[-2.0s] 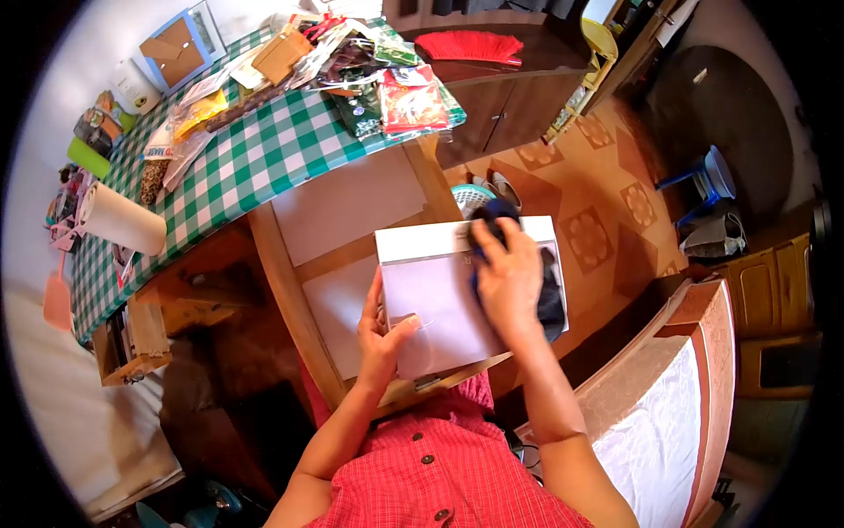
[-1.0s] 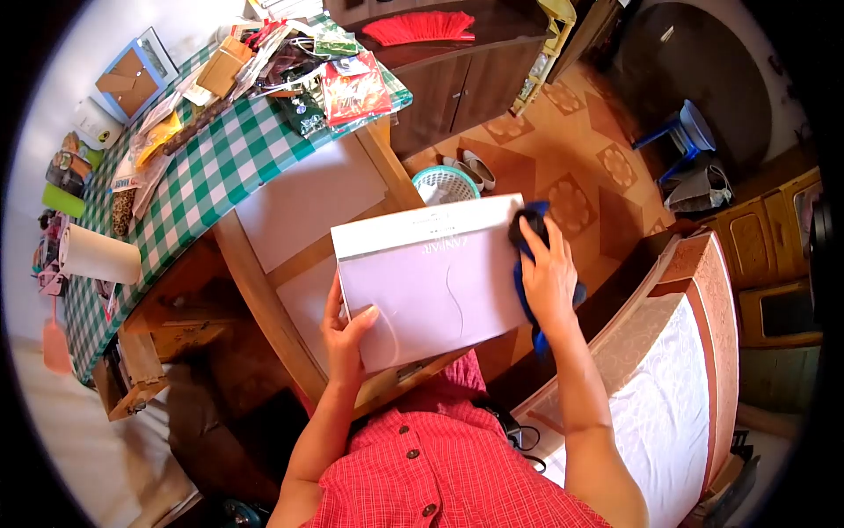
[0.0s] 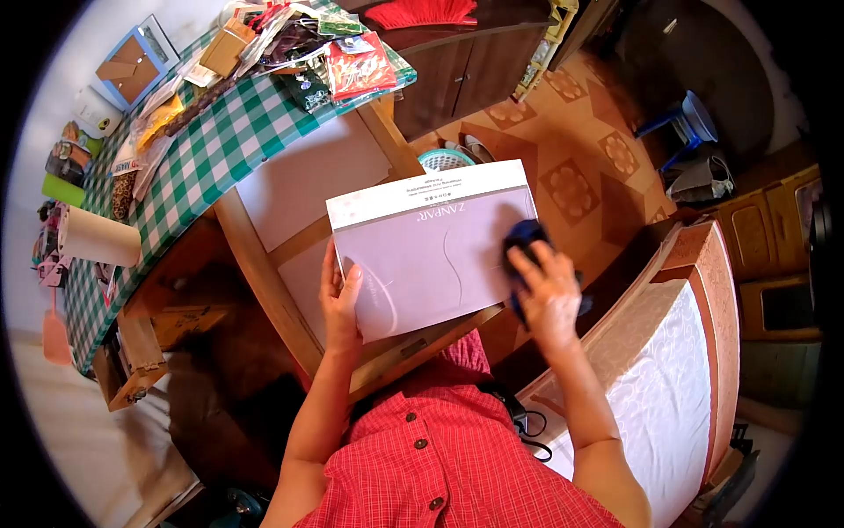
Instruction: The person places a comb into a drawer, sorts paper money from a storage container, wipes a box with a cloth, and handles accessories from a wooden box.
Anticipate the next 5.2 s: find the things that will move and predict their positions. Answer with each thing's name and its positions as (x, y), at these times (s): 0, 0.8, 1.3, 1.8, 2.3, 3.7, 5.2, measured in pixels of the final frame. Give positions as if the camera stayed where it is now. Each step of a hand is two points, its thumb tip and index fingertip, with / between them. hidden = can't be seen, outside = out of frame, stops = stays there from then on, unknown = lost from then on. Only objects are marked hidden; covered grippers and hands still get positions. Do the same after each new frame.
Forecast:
lilac and white cardboard box: (434, 249) (435, 220) (485, 185) (495, 175) (469, 200) (445, 226) (379, 234)
blue and black cloth: (525, 251) (539, 179) (433, 228) (431, 208) (377, 277) (558, 186) (460, 177)
left hand: (356, 266)/(340, 242) (400, 299)/(315, 222) (444, 297)/(370, 212) (451, 302)/(367, 203) (423, 297)/(352, 211) (412, 324)/(334, 253) (375, 293)/(297, 239)
right hand: (520, 288)/(518, 253) (535, 152)/(529, 128) (437, 290)/(430, 244) (451, 277)/(420, 224) (414, 334)/(373, 307) (555, 154)/(554, 148) (464, 203)/(457, 159)

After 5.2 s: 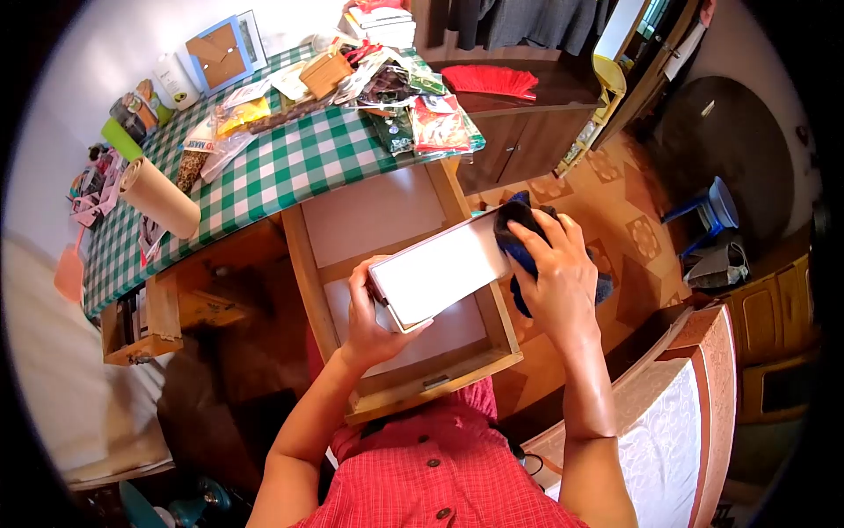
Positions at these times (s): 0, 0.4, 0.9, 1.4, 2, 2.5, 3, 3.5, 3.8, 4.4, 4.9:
lilac and white cardboard box: (444, 271) (457, 259) (447, 266) (442, 273) (420, 280) (458, 266) (418, 275) (361, 298) (392, 292) (421, 274) (413, 267)
blue and black cloth: (520, 238) (384, 299) (391, 317) (415, 323) (458, 288) (511, 283) (510, 281) (382, 274) (485, 275) (347, 324) (346, 311)
left hand: (428, 319)/(376, 259) (416, 324)/(373, 277) (414, 330)/(367, 270) (413, 331)/(365, 279) (414, 332)/(361, 276) (486, 320)/(447, 205) (393, 332)/(342, 242) (371, 347)/(316, 278) (377, 348)/(322, 277) (354, 322)/(322, 274) (346, 319)/(310, 275)
right hand: (518, 258)/(520, 223) (409, 338)/(376, 302) (407, 356)/(387, 325) (433, 357)/(407, 336) (465, 330)/(452, 303) (522, 250)/(517, 235) (528, 251)/(512, 238) (401, 321)/(371, 276) (477, 255)/(477, 233) (385, 357)/(345, 337) (373, 353)/(340, 318)

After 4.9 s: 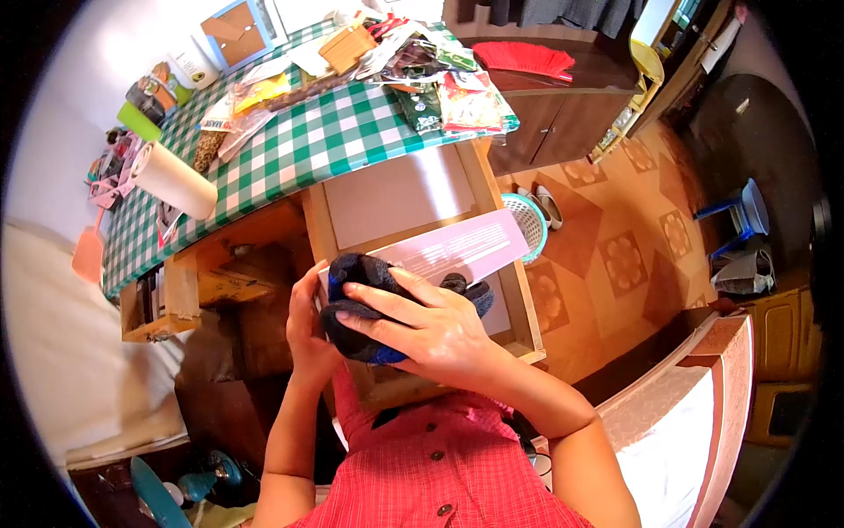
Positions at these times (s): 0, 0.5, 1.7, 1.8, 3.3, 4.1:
lilac and white cardboard box: (435, 259) (429, 281) (432, 278) (417, 279) (455, 299) (512, 283)
blue and black cloth: (359, 306) (524, 280) (467, 296) (455, 305) (520, 305) (446, 314)
left hand: (361, 311)/(323, 263) (390, 352)/(327, 268) (427, 335)/(397, 251) (455, 333)/(409, 230) (419, 347)/(374, 260) (434, 359)/(401, 275)
right hand: (386, 351)/(350, 315) (534, 237)/(528, 243) (486, 319)/(456, 282) (481, 329)/(449, 294) (510, 342)/(511, 313) (449, 370)/(440, 317)

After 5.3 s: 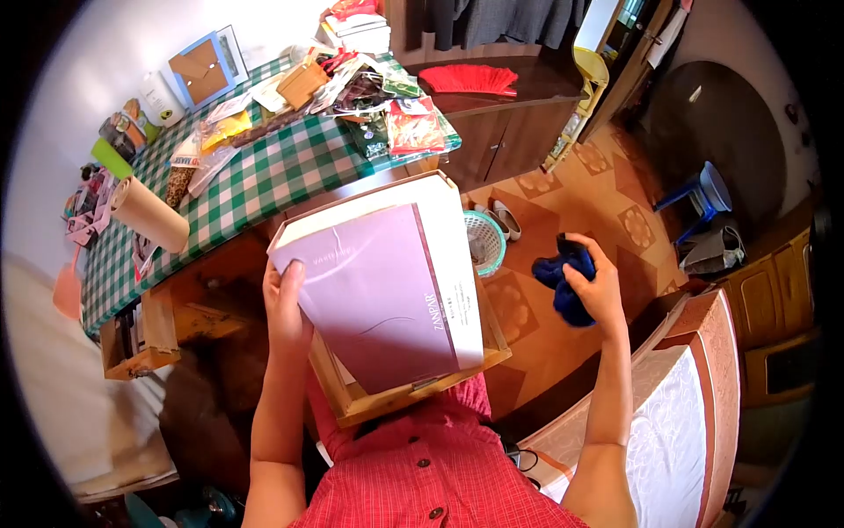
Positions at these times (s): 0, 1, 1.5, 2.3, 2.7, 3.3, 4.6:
lilac and white cardboard box: (382, 284) (405, 343) (417, 345) (422, 347) stops
blue and black cloth: (564, 280) (494, 282) (495, 312) (492, 303) (493, 309) (498, 319) (480, 335)
left hand: (296, 266)/(291, 235) (353, 275)/(350, 244) (380, 289)/(370, 263) (387, 296)/(377, 270) stops
right hand: (570, 265)/(574, 254) (478, 235)/(482, 227) (481, 301)/(482, 284) (482, 298)/(487, 281) (483, 297)/(489, 280) (483, 304)/(491, 295) (476, 342)/(476, 325)

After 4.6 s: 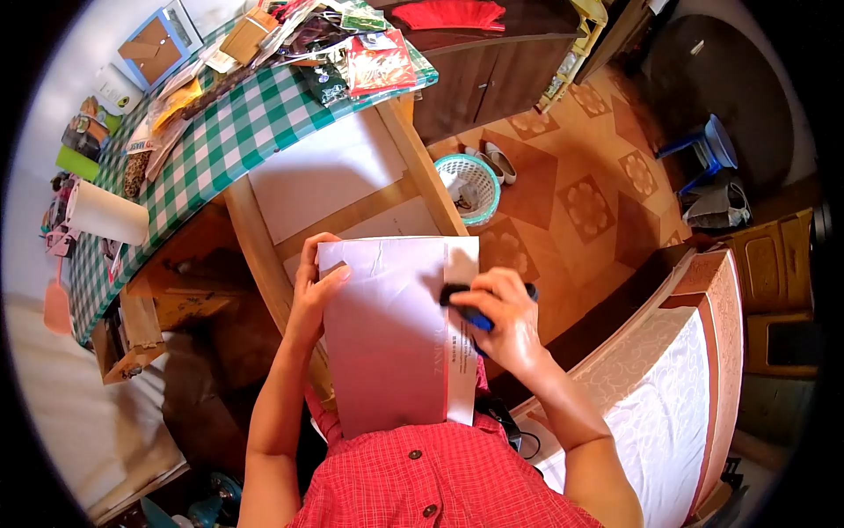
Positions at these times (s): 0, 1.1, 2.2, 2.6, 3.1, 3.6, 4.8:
lilac and white cardboard box: (400, 333) (359, 248) (366, 287) (305, 276) (319, 239) (301, 230) (274, 209)
blue and black cloth: (468, 308) (472, 289) (520, 286) (508, 207) (462, 273) (478, 213) (365, 57)
tan rectangular tin box: (249, 40) (249, 40) (249, 40) (249, 40) (249, 40) (249, 40) (222, 57)
tan printed tin lid: (244, 32) (244, 32) (244, 32) (244, 32) (244, 32) (244, 32) (217, 39)
left hand: (348, 272)/(339, 242) (276, 324)/(263, 294) (273, 348)/(270, 306) (213, 239)/(215, 222) (213, 172)/(210, 160) (186, 200)/(199, 164) (197, 53)/(213, 60)
right hand: (463, 316)/(462, 297) (463, 236)/(466, 227) (464, 265)/(479, 267) (484, 117)/(458, 132) (403, 277)/(420, 249) (457, 132)/(451, 147) outside

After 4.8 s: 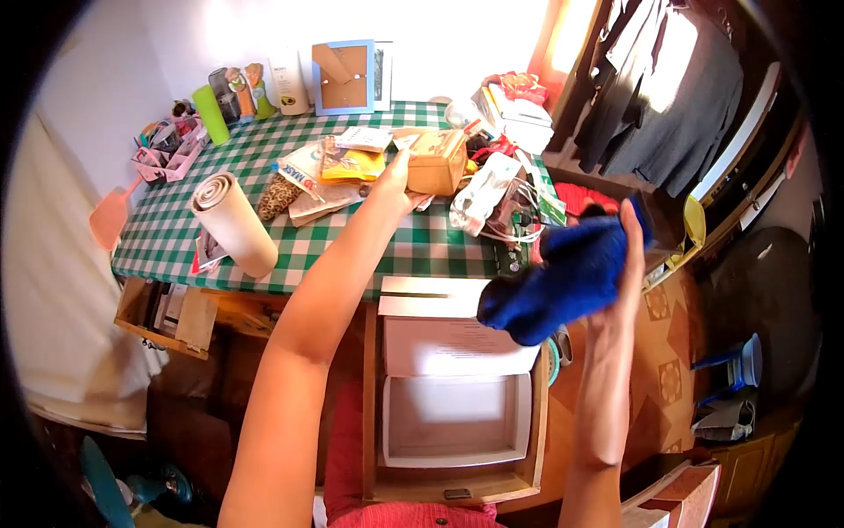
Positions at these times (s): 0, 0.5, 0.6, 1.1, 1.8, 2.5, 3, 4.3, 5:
blue and black cloth: (561, 277) (445, 204) (434, 207) (440, 199) stops
tan rectangular tin box: (434, 169) (384, 188) (380, 189) (343, 254) (392, 422) (404, 465) (417, 471) (317, 413) (296, 388)
tan printed tin lid: (435, 144) (382, 165) (380, 168) (344, 230) (403, 414) (430, 461) (492, 451) (366, 253) (294, 278)
left hand: (416, 147)/(419, 159) (353, 172)/(362, 180) (350, 175)/(359, 182) (316, 224)/(333, 218) (413, 447)/(374, 376) (422, 489)/(395, 429) (421, 496)/(386, 429) (347, 440)/(281, 380) (327, 414)/(264, 364)
right hand: (627, 204)/(602, 209) (431, 176)/(467, 140) (430, 209)/(456, 146) (377, 260)/(333, 189) (409, 451)/(398, 377) (429, 500)/(424, 423) (522, 471)/(478, 390) (328, 247)/(356, 213) (293, 335)/(279, 319)

